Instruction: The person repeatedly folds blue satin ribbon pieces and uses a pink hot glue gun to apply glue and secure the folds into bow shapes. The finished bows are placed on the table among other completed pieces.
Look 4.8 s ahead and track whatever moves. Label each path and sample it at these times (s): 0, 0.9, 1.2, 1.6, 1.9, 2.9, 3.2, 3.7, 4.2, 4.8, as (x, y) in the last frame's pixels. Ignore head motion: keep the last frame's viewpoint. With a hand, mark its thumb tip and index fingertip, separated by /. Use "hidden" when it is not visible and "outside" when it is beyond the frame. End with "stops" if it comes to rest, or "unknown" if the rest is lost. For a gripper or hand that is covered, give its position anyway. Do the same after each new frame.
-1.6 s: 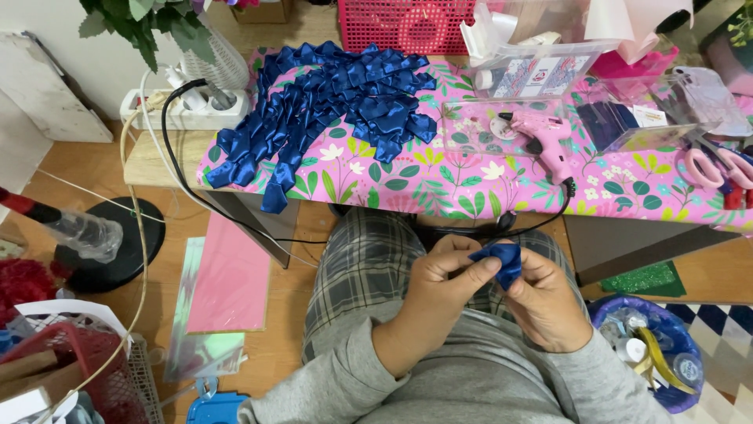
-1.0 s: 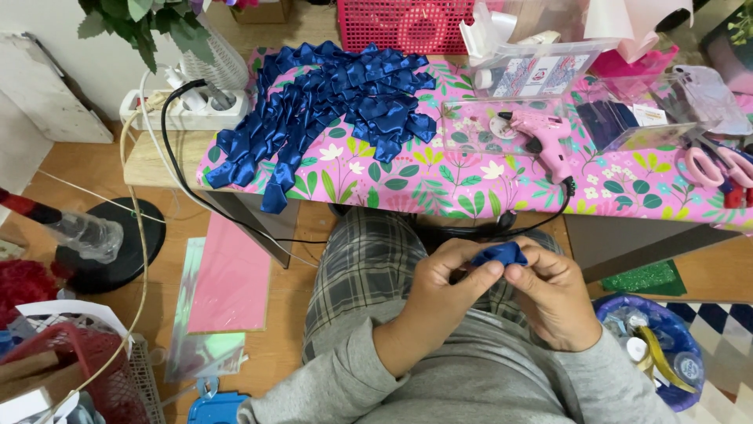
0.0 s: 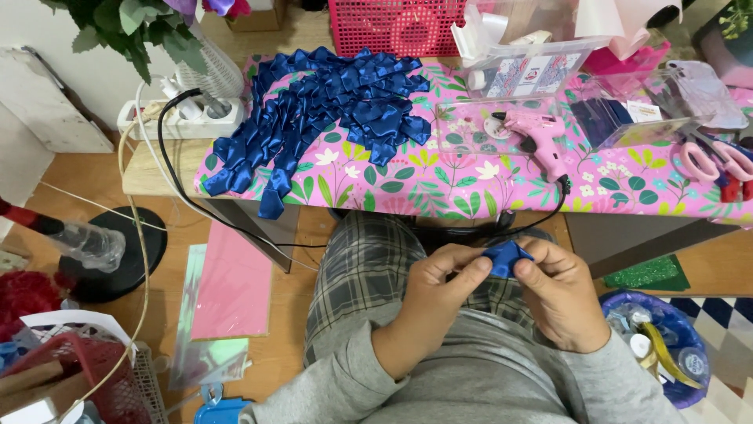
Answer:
blue satin ribbon piece: (505, 258) (460, 206) (364, 134) hidden hidden hidden hidden hidden hidden hidden
blue satin ribbon piece: hidden hidden hidden hidden hidden (451, 224) (450, 231) (449, 232) (481, 256) (499, 287)
pink hot glue gun: (539, 134) (539, 134) (539, 134) (539, 134) (539, 134) (539, 134) (548, 140) (541, 152) (607, 265) (575, 304)
left hand: (487, 265)/(490, 257) (445, 208)/(445, 192) (374, 126)/(376, 112) (355, 140)/(340, 117) (353, 148)/(341, 125) (445, 222)/(422, 248) (445, 228)/(449, 228) (439, 224)/(431, 247) (472, 238)/(439, 268) (493, 270)/(500, 271)
right hand: (519, 264)/(523, 275) (562, 244)/(532, 228) (611, 220)/(600, 209) (627, 113)/(641, 94) (605, 132)/(613, 112) (511, 169)/(510, 149) (535, 153)/(562, 152) (529, 176)/(546, 166) (564, 302)/(558, 278) (523, 309)/(531, 271)

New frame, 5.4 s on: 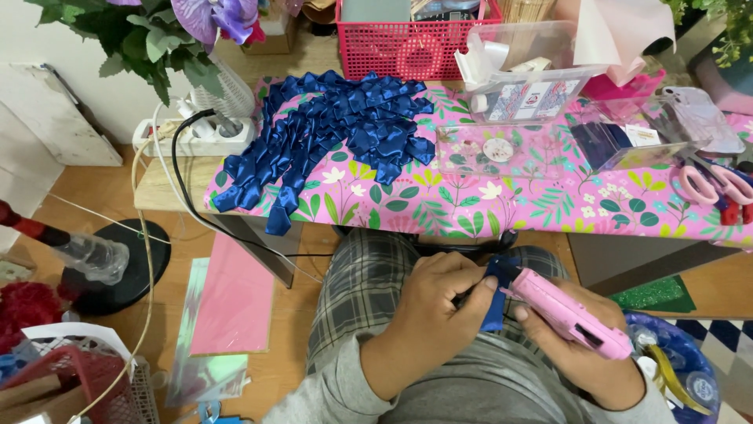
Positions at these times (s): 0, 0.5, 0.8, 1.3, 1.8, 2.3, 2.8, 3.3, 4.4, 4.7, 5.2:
blue satin ribbon piece: (495, 294) (490, 293) (490, 291) (490, 294) (482, 282) (477, 269) (475, 270) (476, 270) (466, 263) (465, 260) (457, 263)
pink hot glue gun: (567, 313) (573, 309) (590, 312) (582, 310) (603, 322) (533, 342) (527, 340) (528, 338) (543, 326) (539, 322) (562, 222)
left hand: (492, 282)/(496, 285) (488, 277)/(487, 296) (484, 272)/(462, 302) (484, 276)/(467, 302) (474, 264)/(449, 296) (464, 256)/(448, 288) (465, 259)/(445, 289) (465, 259)/(441, 291) (457, 252)/(431, 286) (456, 250)/(429, 284) (443, 249)/(420, 281)
right hand: (519, 310)/(526, 296) (528, 305)/(532, 293) (537, 309)/(542, 278) (537, 303)/(555, 317) (547, 313)/(554, 313) (499, 345)/(526, 353) (497, 340)/(527, 351) (499, 339)/(529, 350) (510, 331)/(531, 340) (513, 330)/(533, 336) (548, 247)/(556, 230)

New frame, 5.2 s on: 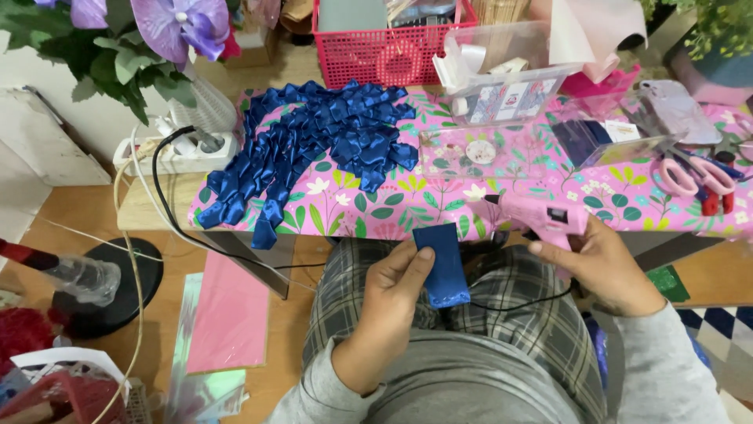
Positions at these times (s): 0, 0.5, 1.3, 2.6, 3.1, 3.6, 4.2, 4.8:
blue satin ribbon piece: (442, 266) (445, 268) (488, 294) (484, 299) (492, 299) (488, 308) (487, 310) (500, 301)
pink hot glue gun: (545, 220) (525, 146) (531, 159) stops
left hand: (428, 253)/(407, 286) (431, 254)/(408, 283) (478, 283)/(488, 263) (482, 292)/(487, 276) (491, 299)/(493, 285) (486, 296)/(489, 288) (489, 303)/(493, 297) (490, 309)/(495, 293)
right hand: (534, 245)/(541, 227) (527, 160)/(547, 150) (511, 280)/(516, 266) (520, 285)/(517, 262) (505, 285)/(507, 286) (506, 294)/(500, 282) (525, 287)/(497, 282) (501, 303)/(493, 270)

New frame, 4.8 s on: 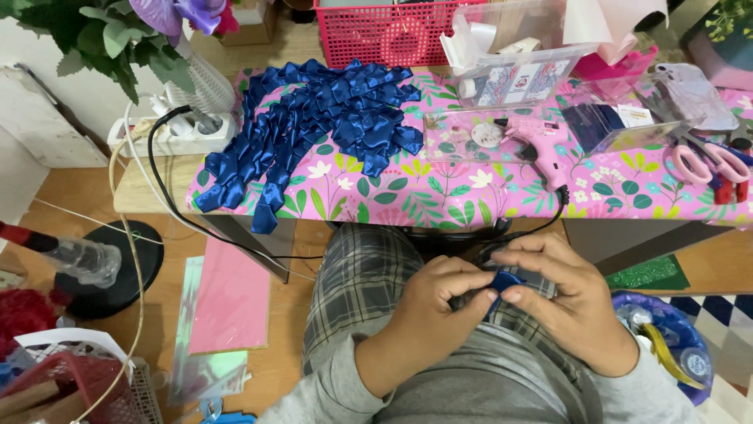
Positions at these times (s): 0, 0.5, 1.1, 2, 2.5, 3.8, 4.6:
blue satin ribbon piece: (502, 286) (493, 306) (488, 272) (489, 276) (473, 259) (482, 266) (489, 263)
left hand: (492, 294)/(498, 278) (494, 293)/(494, 293) (476, 266)/(481, 270) (478, 274)/(476, 278) (459, 256)/(460, 263) (481, 274)/(483, 259) (475, 267)/(475, 272)
right hand: (504, 289)/(496, 255) (495, 290)/(492, 287) (501, 294)/(485, 277) (520, 289)/(476, 274) (499, 286)/(476, 278) (484, 273)/(476, 277) (512, 277)/(491, 280)

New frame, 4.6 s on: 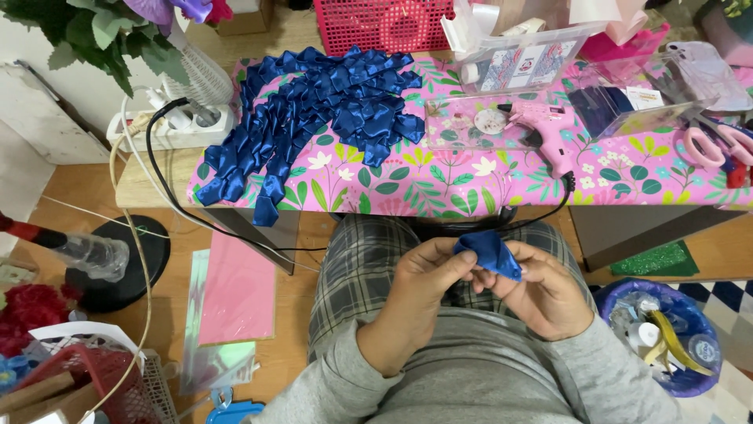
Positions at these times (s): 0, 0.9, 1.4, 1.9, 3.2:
right hand: (513, 266)/(492, 269) (517, 270)/(486, 250) (505, 255)/(494, 255) (525, 265)/(495, 266) (500, 261)/(501, 273)

